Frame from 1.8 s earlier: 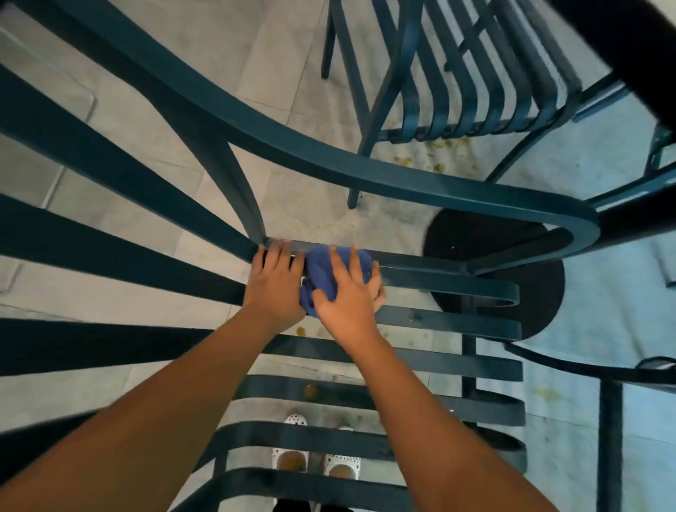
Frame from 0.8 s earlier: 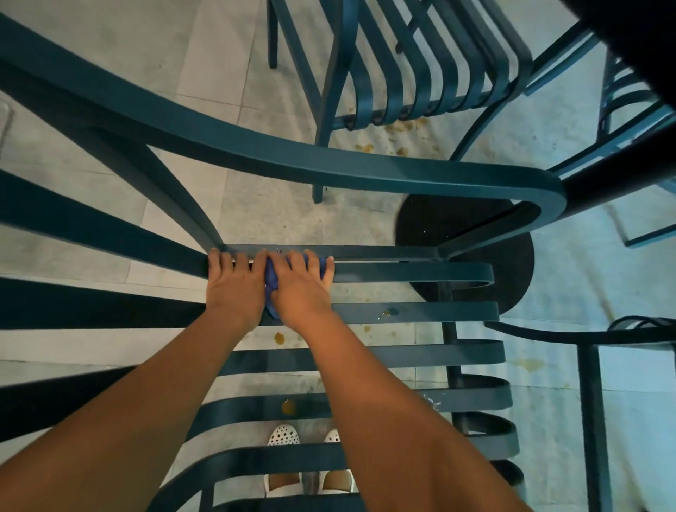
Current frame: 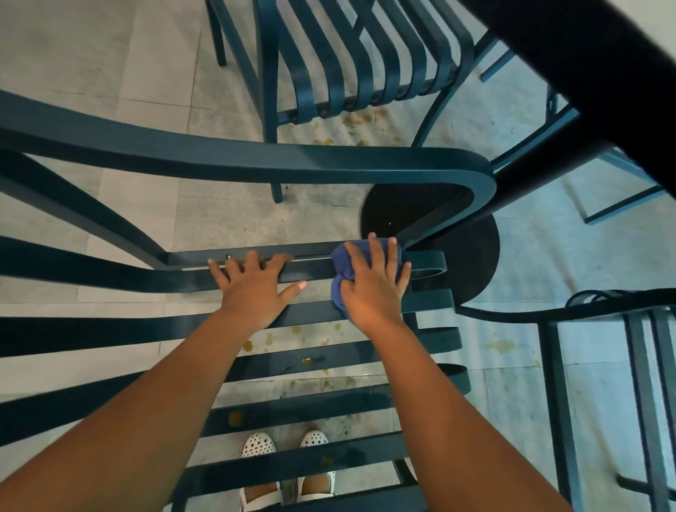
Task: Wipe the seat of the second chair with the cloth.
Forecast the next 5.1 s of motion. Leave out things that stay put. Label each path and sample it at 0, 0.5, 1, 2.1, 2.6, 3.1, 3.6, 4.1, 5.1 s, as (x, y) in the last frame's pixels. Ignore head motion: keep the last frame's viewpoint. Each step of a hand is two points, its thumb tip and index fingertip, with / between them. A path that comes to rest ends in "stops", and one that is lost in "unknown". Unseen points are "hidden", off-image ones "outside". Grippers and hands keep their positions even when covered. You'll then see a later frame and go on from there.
blue cloth: (362, 272) (402, 278) (409, 274) (236, 332) (296, 326) (343, 322) (424, 312) (396, 322) (225, 371)
left hand: (301, 277)/(285, 252) (328, 272)/(321, 247) (332, 279)/(320, 241) (195, 327)/(190, 303) (267, 321)/(253, 299) (312, 317)/(293, 295) (322, 327)/(306, 293) (269, 377)/(264, 334) (185, 368)/(186, 336)
right hand: (345, 272)/(349, 239) (388, 269)/(385, 239) (382, 270)/(405, 236) (205, 343)/(204, 288) (272, 329)/(274, 278) (323, 323)/(325, 286) (409, 302)/(431, 275) (365, 328)/(390, 299) (215, 380)/(230, 333)

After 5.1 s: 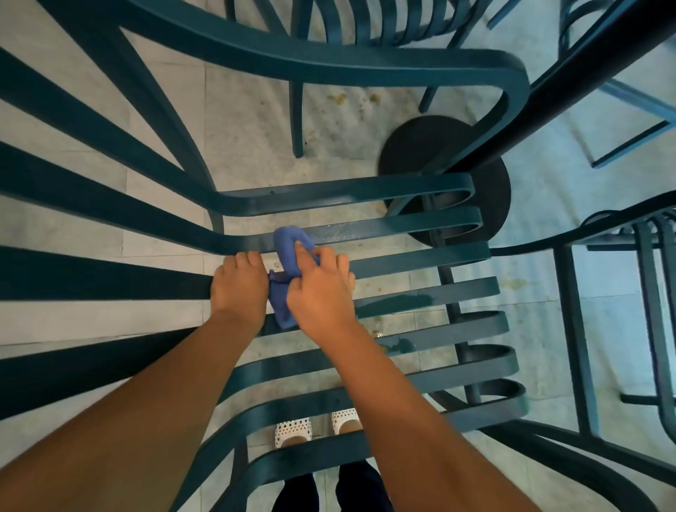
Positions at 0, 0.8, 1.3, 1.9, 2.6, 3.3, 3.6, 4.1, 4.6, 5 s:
blue cloth: (295, 274) (353, 274) (386, 268) (456, 261) (315, 316) (356, 318) (390, 310) (469, 296) (457, 327) (296, 375)
left hand: (255, 280)/(253, 253) (321, 285)/(300, 263) (354, 279)/(332, 273) (356, 293)/(326, 259) (282, 349)/(266, 291) (334, 323)/(316, 278) (368, 313)/(353, 279) (396, 310)/(361, 284) (330, 372)/(301, 316) (282, 384)/(259, 331)
right hand: (289, 278)/(294, 245) (332, 287)/(338, 247) (366, 281)/(369, 245) (436, 276)/(454, 244) (296, 349)/(285, 297) (336, 320)/(332, 279) (371, 319)/(371, 282) (451, 304)/(462, 264) (417, 343)/(454, 310) (284, 419)/(281, 340)

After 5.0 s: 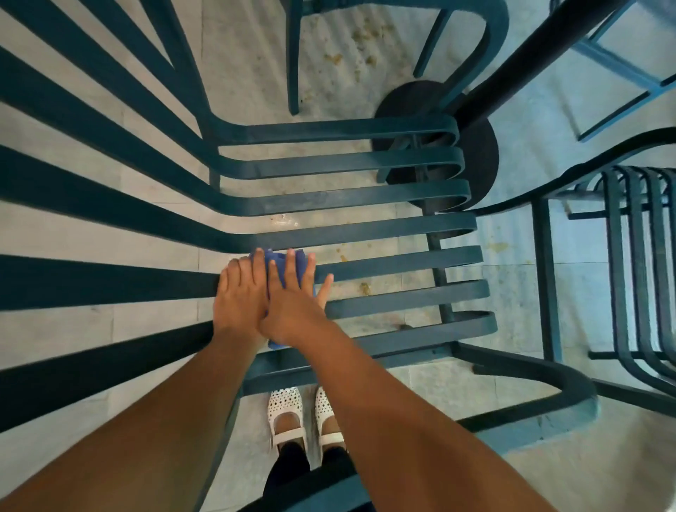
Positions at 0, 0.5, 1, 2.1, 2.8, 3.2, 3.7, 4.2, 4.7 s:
blue cloth: (287, 287) (324, 284) (413, 269) (400, 275) (297, 334) (321, 327) (423, 310) (456, 301) (451, 303)
left hand: (275, 295)/(254, 243) (303, 286)/(284, 243) (345, 278)/(322, 256) (304, 334)/(297, 268) (294, 352)/(283, 281) (315, 342)/(282, 277) (407, 325)/(387, 270) (430, 326)/(407, 272) (433, 310)/(414, 273)
right hand: (276, 324)/(275, 255) (308, 300)/(309, 246) (407, 272)/(412, 235) (373, 291)/(405, 254) (279, 367)/(274, 298) (316, 357)/(313, 292) (412, 327)/(419, 275) (456, 327)/(470, 270) (451, 305)/(467, 270)

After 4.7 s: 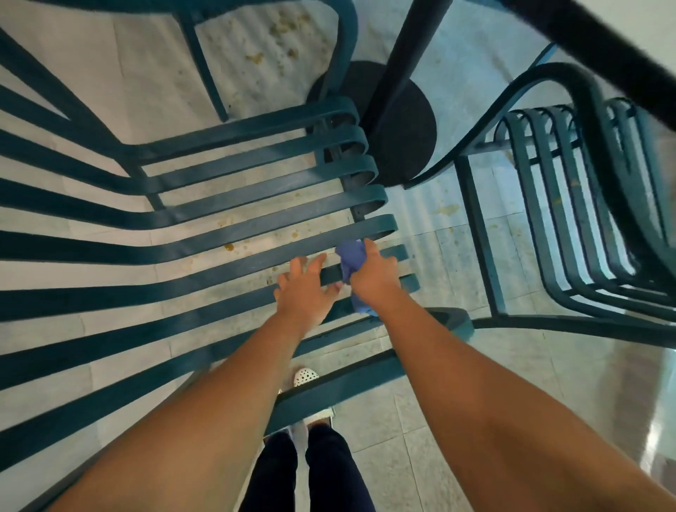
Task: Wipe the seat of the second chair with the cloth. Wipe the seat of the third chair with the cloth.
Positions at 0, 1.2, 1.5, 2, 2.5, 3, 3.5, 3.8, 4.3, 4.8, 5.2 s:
blue cloth: (358, 270) outside outside outside outside outside outside outside outside (655, 204) (594, 243)
left hand: (340, 280)/(322, 250) outside/(674, 270) outside outside outside outside outside outside outside (649, 235)/(615, 252) (586, 253)/(565, 276)
right hand: (355, 272)/(370, 238) outside outside outside outside outside outside outside outside (658, 209)/(635, 199) (606, 251)/(562, 235)

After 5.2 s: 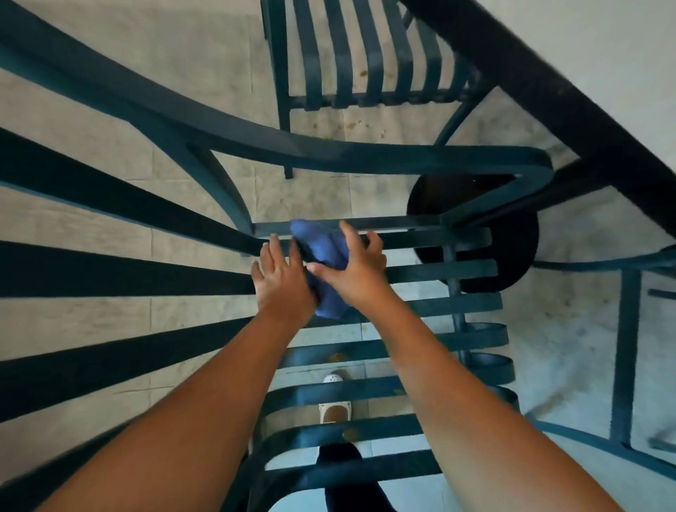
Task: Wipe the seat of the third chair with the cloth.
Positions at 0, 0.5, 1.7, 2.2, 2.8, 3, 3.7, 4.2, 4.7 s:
blue cloth: (325, 264) (292, 249) (377, 249) (435, 245) (438, 246) (412, 283) (330, 289) (377, 289) (450, 285)
left hand: (312, 280)/(290, 235) (312, 283)/(285, 218) (357, 251)/(330, 242) (358, 250)/(325, 246) (340, 279)/(324, 234) (331, 292)/(319, 249) (298, 301)/(296, 258) (342, 287)/(321, 270) (342, 284)/(320, 276)
right hand: (313, 265)/(341, 224) (291, 277)/(284, 220) (356, 252)/(354, 219) (425, 247)/(424, 222) (433, 276)/(439, 243) (403, 284)/(408, 254) (297, 299)/(291, 265) (355, 289)/(354, 264) (436, 280)/(433, 257)

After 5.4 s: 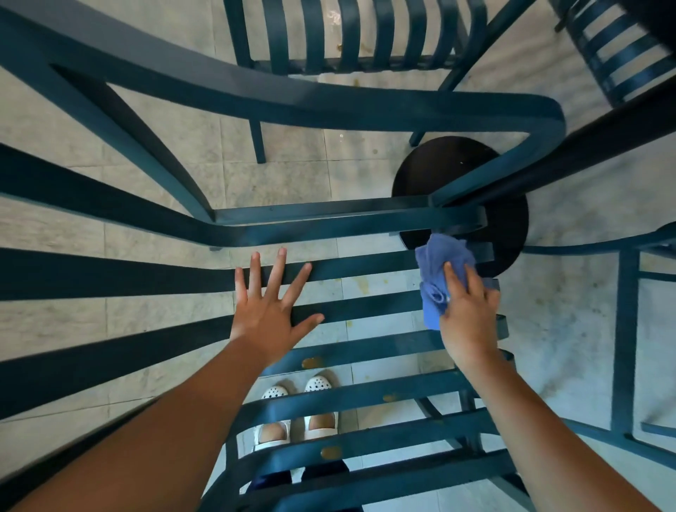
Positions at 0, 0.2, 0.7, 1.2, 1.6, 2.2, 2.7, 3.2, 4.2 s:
blue cloth: (446, 277) (419, 302) (302, 319) (281, 340) (324, 347) (402, 337) (477, 322) (459, 332) (330, 398)
left hand: (321, 315)/(304, 259) (311, 337)/(291, 272) (290, 377)/(253, 305) (268, 414)/(278, 317) (289, 371)/(272, 301) (361, 358)/(324, 303) (342, 362)/(320, 313) (317, 408)/(292, 349) (292, 422)/(270, 376)
right hand: (442, 299)/(448, 264) (391, 316)/(407, 277) (279, 347)/(267, 306) (253, 371)/(248, 317) (285, 375)/(286, 337) (367, 347)/(371, 315) (447, 321)/(462, 295) (442, 348)/(460, 327) (312, 435)/(308, 381)

